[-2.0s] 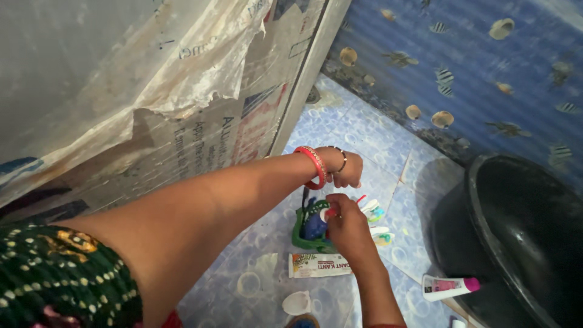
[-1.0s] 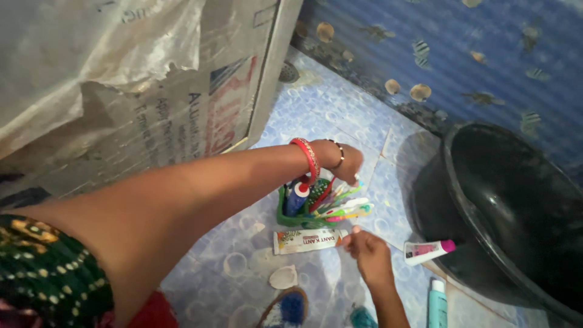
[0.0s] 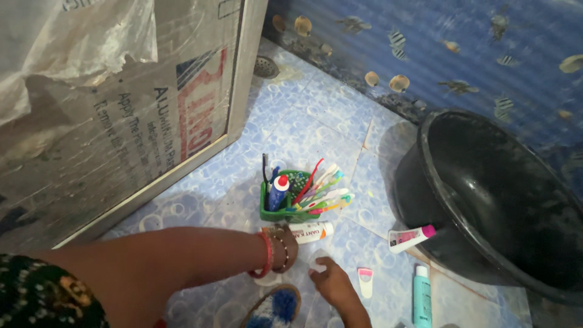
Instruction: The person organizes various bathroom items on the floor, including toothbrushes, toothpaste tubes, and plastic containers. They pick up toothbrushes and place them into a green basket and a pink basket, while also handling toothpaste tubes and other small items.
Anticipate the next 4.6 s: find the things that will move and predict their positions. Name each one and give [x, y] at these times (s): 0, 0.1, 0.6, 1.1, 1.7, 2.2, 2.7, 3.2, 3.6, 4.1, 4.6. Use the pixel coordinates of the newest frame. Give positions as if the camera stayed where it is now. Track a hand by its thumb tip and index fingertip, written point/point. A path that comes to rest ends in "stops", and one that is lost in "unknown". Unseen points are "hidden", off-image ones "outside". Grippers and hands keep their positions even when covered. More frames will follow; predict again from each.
white Dant Kanti toothpaste tube: [306, 233] [309, 243] [323, 266] [384, 212] [304, 180] [295, 182] hidden hidden hidden hidden hidden
left hand: [277, 261]/[279, 254] [283, 267]/[288, 259] [298, 300]/[296, 286] [403, 204]/[387, 205] [354, 174]/[342, 169] [329, 183]/[321, 176] [319, 184]/[313, 177] [314, 184]/[310, 177] [298, 189]/[295, 182] [306, 181]/[302, 173] [308, 189]/[303, 180]
right hand: [310, 273]/[318, 264] [315, 264]/[326, 256] [330, 264]/[325, 271] [407, 212]/[418, 209] [306, 181]/[322, 185] [295, 195]/[302, 192] [295, 201]/[299, 197] [290, 214]/[292, 205] [298, 211]/[295, 202] [302, 211]/[300, 200] [291, 212]/[297, 204]

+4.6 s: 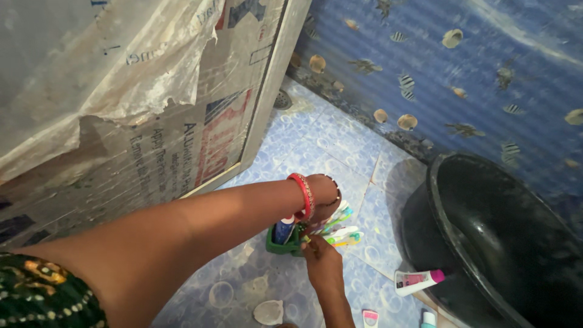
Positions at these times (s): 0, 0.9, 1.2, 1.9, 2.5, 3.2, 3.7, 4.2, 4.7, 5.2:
bunch of colorful toothbrushes: [337, 228] [337, 228] [337, 228] [334, 230] [335, 227] [341, 233] [345, 240] [405, 246] outside outside
red toothbrush: [321, 218] [321, 218] [321, 218] [321, 218] hidden hidden hidden [364, 243] outside outside
left hand: [322, 223]/[318, 213] [321, 226]/[308, 210] [338, 208]/[328, 197] [351, 215]/[338, 207] [336, 219]/[353, 202] [343, 229]/[354, 208] [357, 240]/[354, 234] [398, 258]/[397, 238] outside outside
right hand: [304, 246]/[310, 237] [302, 286]/[303, 260] [334, 289]/[332, 276] [329, 253]/[348, 236] [321, 242]/[340, 226] [318, 235]/[328, 228] [337, 232]/[348, 229] [408, 230]/[409, 230] outside/[499, 323] outside

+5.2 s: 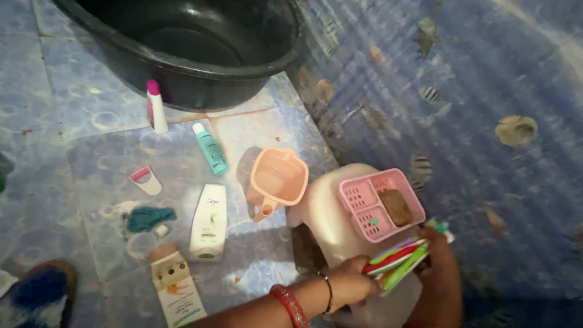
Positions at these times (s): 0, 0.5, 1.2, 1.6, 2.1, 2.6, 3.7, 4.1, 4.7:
bunch of colorful toothbrushes: [403, 258] [415, 296] [330, 286] [287, 283] [293, 269] [294, 272] [285, 274] [298, 279] [298, 279]
white and red toothbrush: hidden hidden hidden [285, 295] [402, 301] [424, 264] stops
pair of green and white toothbrushes: hidden hidden hidden hidden hidden hidden [287, 291] [300, 285] [394, 238]
red toothbrush: [394, 259] [398, 281] [327, 273] [286, 268] [280, 249] stops
green and purple toothbrush: hidden hidden [351, 240] [309, 251] stops
left hand: [384, 289]/[383, 273] [391, 318]/[401, 304] [326, 314]/[315, 301] [273, 300]/[263, 300] [284, 300]/[286, 284] [284, 292]/[289, 265] [280, 299]/[276, 279] [305, 285]/[306, 280] [360, 255]/[360, 258]
right hand: [424, 232]/[422, 235] [430, 273]/[433, 278] [340, 260]/[347, 267] [298, 267]/[301, 272] [420, 263]/[417, 267] [436, 276]/[458, 278] [283, 279]/[291, 278] [303, 266]/[299, 265] [407, 230]/[407, 227]

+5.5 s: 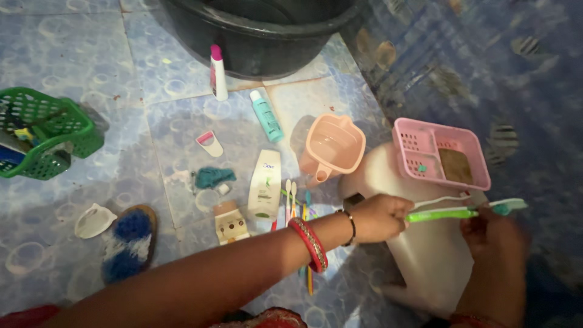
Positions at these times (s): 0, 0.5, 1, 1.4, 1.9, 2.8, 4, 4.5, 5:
bunch of colorful toothbrushes: [297, 223] [297, 223] [297, 223] [291, 232] [348, 221] [442, 217] [434, 225] stops
pair of green and white toothbrushes: [460, 213] [440, 213] [429, 219] stops
red toothbrush: [274, 225] [274, 225] [274, 225] [274, 225] [274, 225] [274, 225] [265, 225] [273, 210] [269, 236]
green and purple toothbrush: [268, 202] [268, 202] [268, 202] [268, 202] [268, 202] [268, 202] [293, 212] [296, 211] [301, 221]
left hand: [408, 226]/[414, 213] [357, 217]/[365, 210] [305, 207]/[304, 201] [300, 234]/[290, 222] [293, 243]/[298, 224] [374, 232]/[375, 215] [251, 274]/[266, 258] [273, 244]/[278, 236] [282, 207]/[289, 205]
right hand: [484, 207]/[484, 207] [463, 208]/[470, 209] [338, 204]/[342, 200] [301, 239]/[315, 232] [372, 202]/[371, 202] [480, 219]/[479, 230] [322, 234]/[318, 227] [316, 236]/[320, 222] [436, 210]/[444, 224]

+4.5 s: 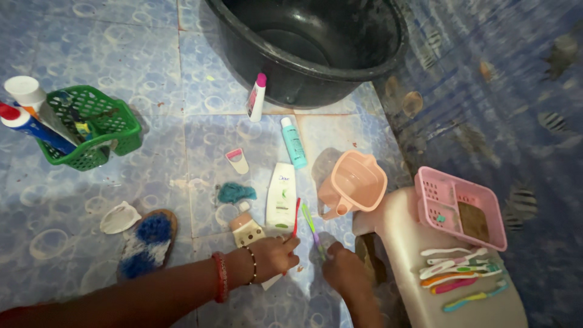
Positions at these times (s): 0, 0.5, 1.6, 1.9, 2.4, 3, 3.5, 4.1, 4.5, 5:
bunch of colorful toothbrushes: [458, 275] [458, 275] [458, 275] [458, 275] [458, 275] [458, 275] [456, 276] [462, 282] [461, 274] [438, 274]
red toothbrush: [294, 232] [293, 258] [291, 260] [296, 254] [319, 244] [355, 245] [460, 274] [462, 304] [456, 290] [463, 292]
green and purple toothbrush: [315, 237] [317, 247] [317, 247] [320, 247] [352, 249] [355, 258] [465, 297] [453, 314] [455, 300] hidden
left hand: [285, 266]/[291, 259] [302, 231]/[309, 229] [288, 279]/[290, 271] [289, 285]/[293, 276] [312, 284]/[315, 268] [325, 293]/[324, 281] [320, 286]/[321, 280] [313, 283]/[318, 275] [306, 266]/[311, 257] [282, 249]/[289, 242]
right hand: [328, 264]/[333, 251] [454, 257]/[460, 272] [340, 262]/[345, 257] [339, 286]/[342, 274] [366, 236]/[367, 224] [377, 232]/[374, 231] [507, 270]/[503, 279] [466, 264]/[470, 281] [474, 269]/[479, 283] [424, 252]/[429, 259]

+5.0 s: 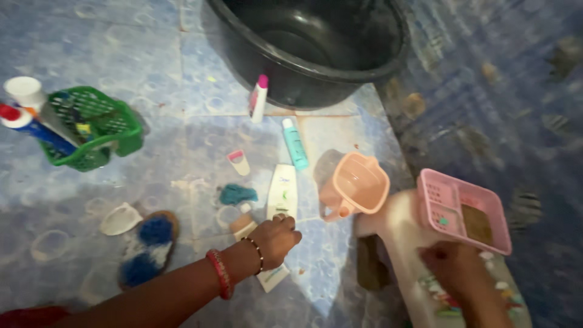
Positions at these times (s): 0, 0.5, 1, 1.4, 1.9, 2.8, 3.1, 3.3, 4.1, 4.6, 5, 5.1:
bunch of colorful toothbrushes: [455, 293] [455, 293] [455, 293] [455, 293] [455, 293] [455, 293] [455, 293] [455, 293] [455, 293] [455, 293] [428, 258] [429, 260]
red toothbrush: [449, 290] [434, 282] stops
cream tube with peach cap: [257, 248] [249, 246] [259, 246] [250, 208] [257, 180] [238, 215] [230, 242] [211, 243] stops
white Dove bottle: [282, 196] [282, 196] [282, 196] [282, 195] [283, 205] [275, 224] [272, 239] [269, 239] [261, 229] stops
left hand: [282, 250]/[289, 243] [247, 217]/[248, 206] [262, 225]/[251, 211] [264, 195]/[261, 191] [260, 191]/[262, 181] [252, 199]/[250, 190] [247, 224]/[249, 221] [249, 222]/[245, 220] [259, 196]/[263, 191] [348, 222]/[344, 235] [361, 241]/[350, 256] [357, 242]/[347, 255]
right hand: [422, 255]/[427, 262] [254, 281]/[268, 240] [267, 246]/[269, 243] [275, 221]/[297, 210] [284, 232]/[303, 216] [299, 209]/[304, 195] [298, 218]/[301, 200] [294, 213]/[296, 194] [306, 200]/[303, 197] [420, 224]/[418, 244] [443, 249]/[451, 271] [443, 249]/[456, 272]

